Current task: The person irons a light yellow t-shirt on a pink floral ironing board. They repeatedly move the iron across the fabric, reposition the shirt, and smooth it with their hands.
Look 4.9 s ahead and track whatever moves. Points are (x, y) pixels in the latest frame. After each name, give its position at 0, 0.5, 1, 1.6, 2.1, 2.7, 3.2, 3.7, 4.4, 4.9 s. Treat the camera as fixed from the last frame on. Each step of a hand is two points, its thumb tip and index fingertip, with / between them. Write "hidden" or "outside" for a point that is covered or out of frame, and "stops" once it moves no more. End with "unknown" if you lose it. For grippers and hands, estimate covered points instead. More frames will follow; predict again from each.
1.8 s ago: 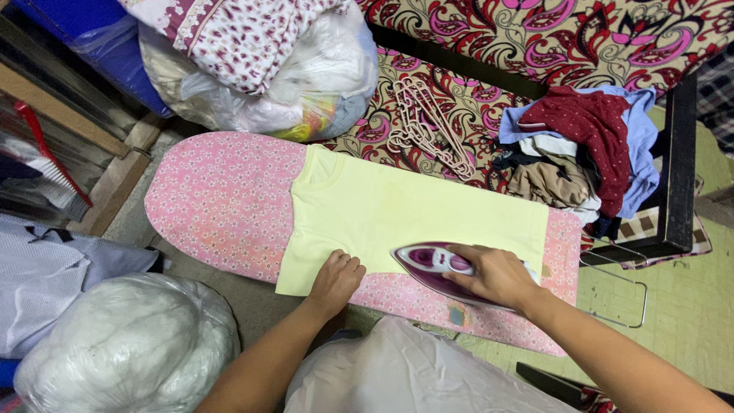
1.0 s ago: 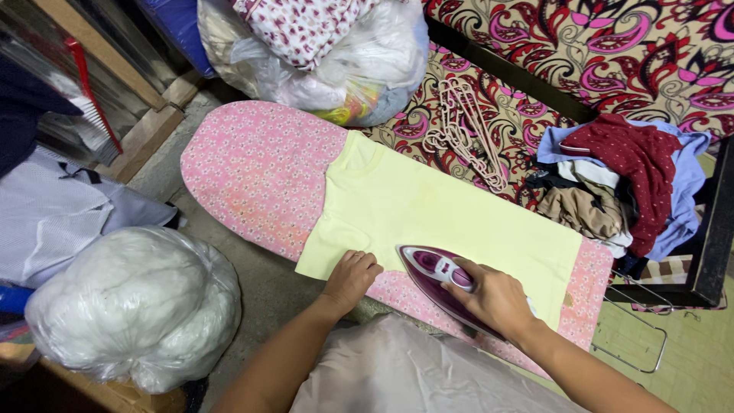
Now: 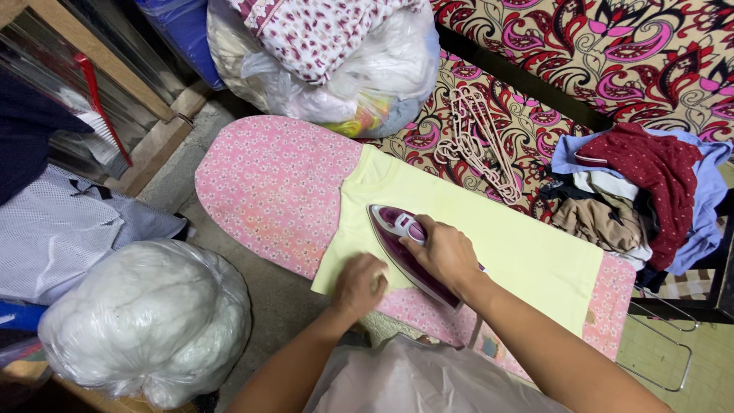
purple and white iron: (419, 250) (435, 263) (385, 223) (362, 207) (390, 220) (405, 233) (382, 216) (397, 221) (504, 287) (459, 280)
light yellow t-shirt: (452, 227) (446, 225) (441, 226) (433, 226) (432, 223) (436, 228) (437, 223) (449, 224) (445, 232) (459, 246)
left hand: (380, 277)/(382, 268) (352, 194)/(341, 193) (336, 230)/(327, 232) (338, 236)/(326, 237) (334, 234)/(324, 241) (334, 236)/(323, 242) (335, 236)/(325, 242) (337, 236)/(326, 241) (343, 238)/(327, 245) (340, 243)/(333, 243)
right hand: (406, 243)/(417, 222) (427, 261)/(441, 236) (372, 222)/(381, 199) (344, 211)/(348, 187) (373, 224)/(377, 197) (388, 235)/(395, 206) (364, 214)/(375, 195) (382, 218)/(398, 202) (491, 283)/(507, 257) (442, 277)/(452, 250)

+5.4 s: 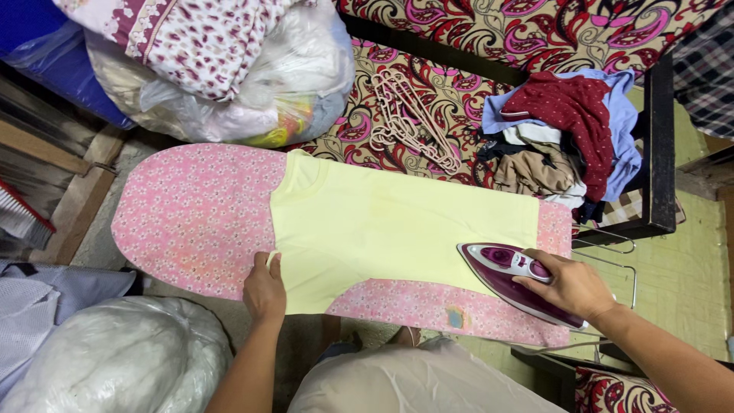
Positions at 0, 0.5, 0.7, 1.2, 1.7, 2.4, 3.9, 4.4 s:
purple and white iron: (520, 280) (434, 262) (423, 258) (520, 265) (509, 265) (458, 262) (447, 200) (365, 194)
left hand: (277, 256)/(270, 258) (282, 258)/(273, 262) (281, 256)/(273, 260) (281, 256)/(272, 261) (277, 241)/(266, 252) (286, 202)/(270, 209) (300, 183)/(292, 183) (307, 160)/(301, 153)
right hand: (517, 282)/(524, 251) (412, 266)/(420, 235) (401, 254)/(413, 231) (511, 249)/(532, 241) (498, 255)/(517, 236) (445, 248)/(466, 235) (432, 189)/(454, 170) (346, 196)/(359, 170)

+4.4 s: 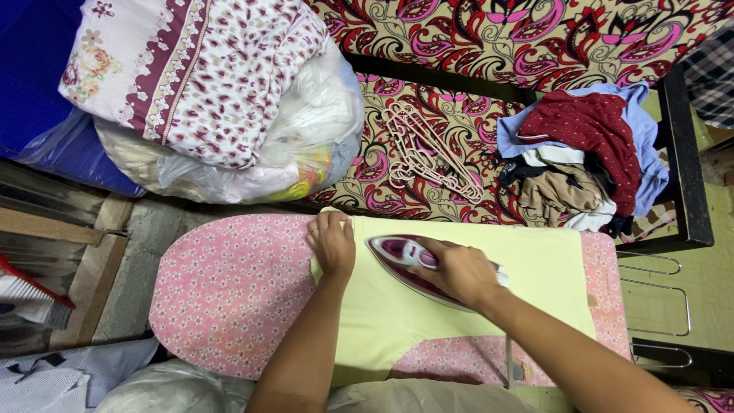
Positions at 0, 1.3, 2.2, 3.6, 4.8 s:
purple and white iron: (431, 267) (352, 245) (574, 252) (548, 313) (404, 309)
left hand: (352, 224)/(345, 217) (318, 268)/(305, 273) (317, 272)/(304, 276) (326, 301)/(314, 307) (328, 311)/(317, 319)
right hand: (413, 272)/(419, 239) (328, 253)/(334, 223) (562, 235)/(589, 225) (534, 313)/(537, 277) (383, 314)/(388, 284)

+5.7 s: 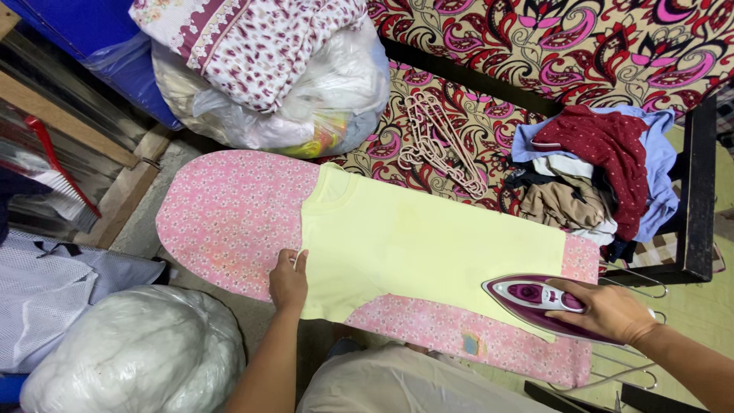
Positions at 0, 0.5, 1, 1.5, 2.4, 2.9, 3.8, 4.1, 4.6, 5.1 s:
purple and white iron: (554, 305) (395, 259) (338, 232) (443, 253) (369, 232) (414, 236) (403, 223) (492, 268) (475, 274) (399, 263)
left hand: (306, 252)/(296, 258) (298, 255)/(294, 259) (300, 257)/(297, 259) (299, 254)/(295, 258) (302, 259)/(296, 261) (307, 226)/(295, 231) (307, 233)/(296, 234) (303, 234)/(293, 236) (302, 237)/(290, 246) (350, 303)/(351, 295)
right hand: (551, 316)/(544, 276) (376, 264)/(378, 232) (317, 239)/(326, 216) (429, 258)/(432, 226) (347, 233)/(359, 209) (397, 235)/(409, 207) (388, 215)/(403, 194) (481, 263)/(494, 233) (458, 282)/(466, 249) (374, 262)/(390, 241)

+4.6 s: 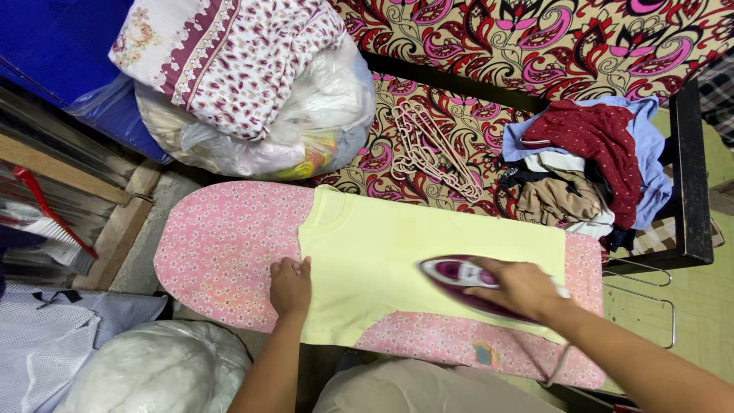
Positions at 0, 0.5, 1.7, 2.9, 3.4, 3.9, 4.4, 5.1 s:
purple and white iron: (486, 286) (408, 281) (513, 321) (492, 270) (591, 276) (558, 316) (579, 280) (571, 299)
left hand: (309, 261)/(297, 270) (363, 324)/(363, 316) (357, 330)/(359, 323) (372, 275)/(342, 246) (373, 274)/(342, 245) unknown
right hand: (470, 296)/(474, 260) (384, 283)/(397, 259) (499, 318)/(511, 286) (477, 254)/(503, 247) (579, 254)/(613, 246) (540, 313)/(551, 286) (566, 275)/(587, 248) (557, 288)/(582, 271)

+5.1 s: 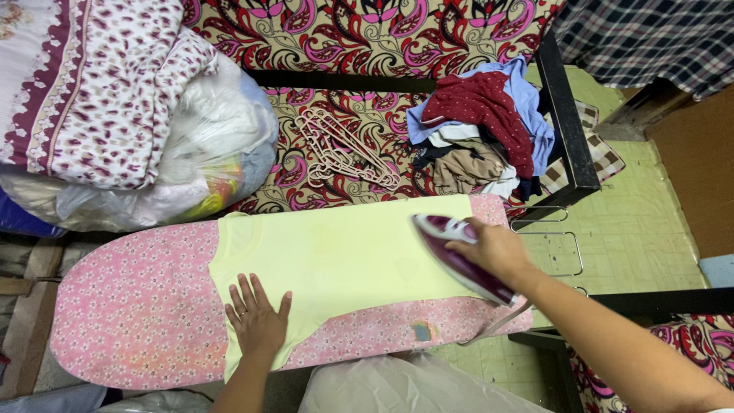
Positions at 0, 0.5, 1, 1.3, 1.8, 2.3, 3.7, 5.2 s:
purple and white iron: (464, 256) (568, 268) (566, 265) (566, 265) (566, 265) (566, 265) (492, 291) (438, 300)
left hand: (288, 295)/(250, 275) (311, 292)/(285, 269) (429, 309)/(430, 296) (437, 309)/(436, 301) (442, 304)/(443, 301) (433, 307)/(441, 300) (284, 349)/(290, 305) (274, 354)/(284, 308)
right hand: (447, 250)/(467, 228) (556, 245)/(583, 244) (515, 273)/(520, 272) (491, 288)/(497, 294) (503, 289)/(505, 287) (505, 293)/(507, 284) (480, 303)/(483, 273) (419, 316)/(427, 284)

